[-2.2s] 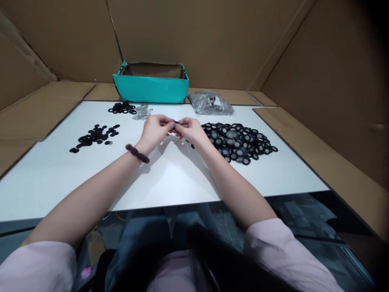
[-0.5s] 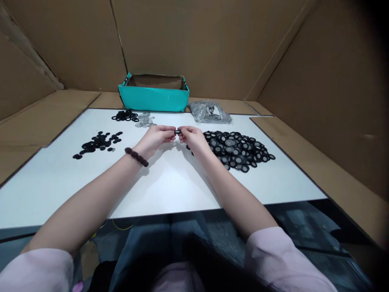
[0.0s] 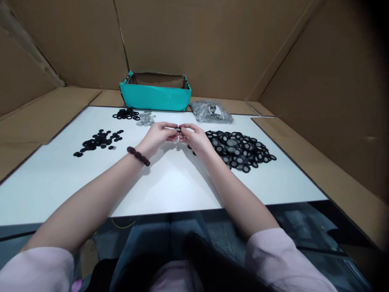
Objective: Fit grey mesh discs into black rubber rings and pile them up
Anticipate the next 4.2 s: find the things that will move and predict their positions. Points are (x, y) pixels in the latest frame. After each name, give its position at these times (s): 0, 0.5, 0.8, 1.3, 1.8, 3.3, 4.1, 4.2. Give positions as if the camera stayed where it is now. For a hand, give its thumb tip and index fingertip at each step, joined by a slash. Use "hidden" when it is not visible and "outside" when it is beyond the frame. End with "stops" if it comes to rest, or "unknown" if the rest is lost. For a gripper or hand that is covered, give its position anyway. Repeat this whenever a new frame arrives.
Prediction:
black rubber ring: hidden hidden hidden hidden hidden (156, 146) (164, 141) (164, 140)
left hand: (179, 133)/(179, 128) (179, 133)/(178, 128) (178, 133)/(178, 129) (178, 132)/(179, 129) (130, 126)/(129, 118) (138, 124)/(138, 125) (137, 118)/(139, 118) (138, 119)/(140, 119)
right hand: (180, 130)/(180, 128) (179, 130)/(180, 128) (180, 130)/(180, 128) (181, 128)/(180, 128) (206, 127)/(202, 129) (159, 148)/(157, 148) (161, 144)/(165, 146) (162, 144)/(165, 145)

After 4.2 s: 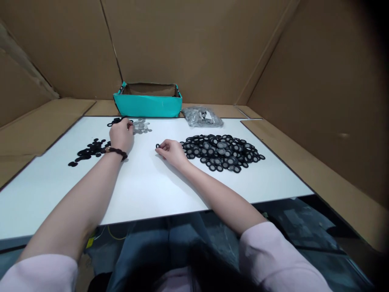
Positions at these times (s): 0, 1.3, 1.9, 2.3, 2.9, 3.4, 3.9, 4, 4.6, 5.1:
black rubber ring: (158, 146) (168, 139) (170, 139) (170, 140) (169, 141) (168, 141) (169, 141) (169, 143) (170, 145) (170, 140)
left hand: (132, 127)/(134, 126) (167, 142)/(167, 141) (169, 139)/(168, 142) (170, 140)/(168, 142) (167, 141)/(170, 139) (168, 141)/(167, 143) (168, 139)/(168, 139) (168, 139)/(170, 140) (169, 144)/(168, 146) (169, 140)/(172, 137)
right hand: (156, 150)/(159, 151) (166, 142)/(168, 144) (172, 140)/(172, 142) (171, 140)/(171, 142) (167, 143)/(169, 145) (169, 142)/(171, 143) (167, 144)/(169, 144) (167, 145)/(170, 142) (170, 147)/(171, 149) (170, 141)/(172, 140)

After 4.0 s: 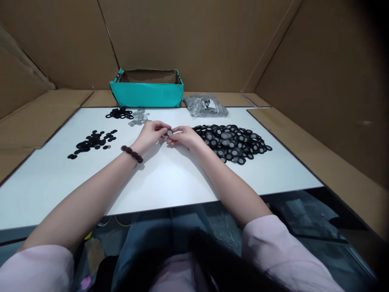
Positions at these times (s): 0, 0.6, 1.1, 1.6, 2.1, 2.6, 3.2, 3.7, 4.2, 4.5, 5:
right hand: (167, 136)/(170, 133) (171, 137)/(172, 139) (170, 131)/(172, 131) (170, 133)/(171, 135) (171, 131)/(171, 133) (168, 132)/(170, 132) (168, 129)/(174, 132) (170, 129)/(171, 133) (168, 128)/(168, 131) (168, 128)/(169, 129) (168, 126)/(166, 125)

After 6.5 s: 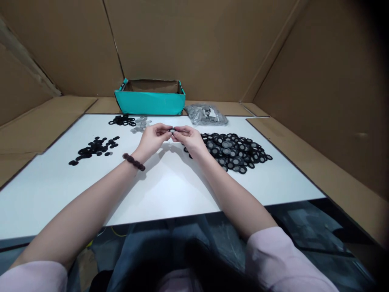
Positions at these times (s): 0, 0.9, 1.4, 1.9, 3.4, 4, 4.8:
left hand: (174, 134)/(173, 129) (172, 136)/(173, 131) (172, 137)/(174, 133) (174, 133)/(174, 129) (172, 134)/(174, 129) (172, 139)/(167, 136) (173, 138)/(170, 131)

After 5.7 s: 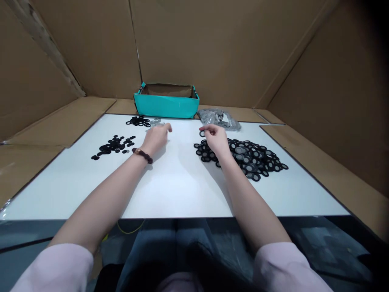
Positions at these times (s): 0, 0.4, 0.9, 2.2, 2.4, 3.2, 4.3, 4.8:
black rubber ring: hidden hidden hidden (205, 169) (205, 169) (190, 154) (181, 147) (180, 147)
left hand: (165, 132)/(171, 132) (133, 128)/(136, 127) (138, 126)/(139, 124) (151, 133)/(151, 132) (150, 134)/(149, 135) (171, 137)/(174, 134) (177, 150)/(179, 147) (179, 150)/(180, 145)
right hand: (205, 134)/(198, 132) (209, 137)/(203, 137) (198, 135)/(195, 139) (204, 131)/(203, 135) (202, 165)/(203, 161) (190, 151)/(185, 150) (181, 146)/(181, 144) (179, 147)/(179, 149)

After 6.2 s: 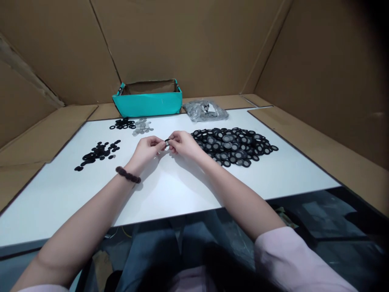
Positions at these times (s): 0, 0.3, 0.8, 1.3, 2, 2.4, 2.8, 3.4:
left hand: (167, 144)/(165, 148) (166, 143)/(166, 142) (162, 144)/(165, 140) (166, 145)/(166, 150) (165, 144)/(166, 142) (167, 144)/(167, 145) (168, 144)/(166, 146) (166, 144)/(167, 142)

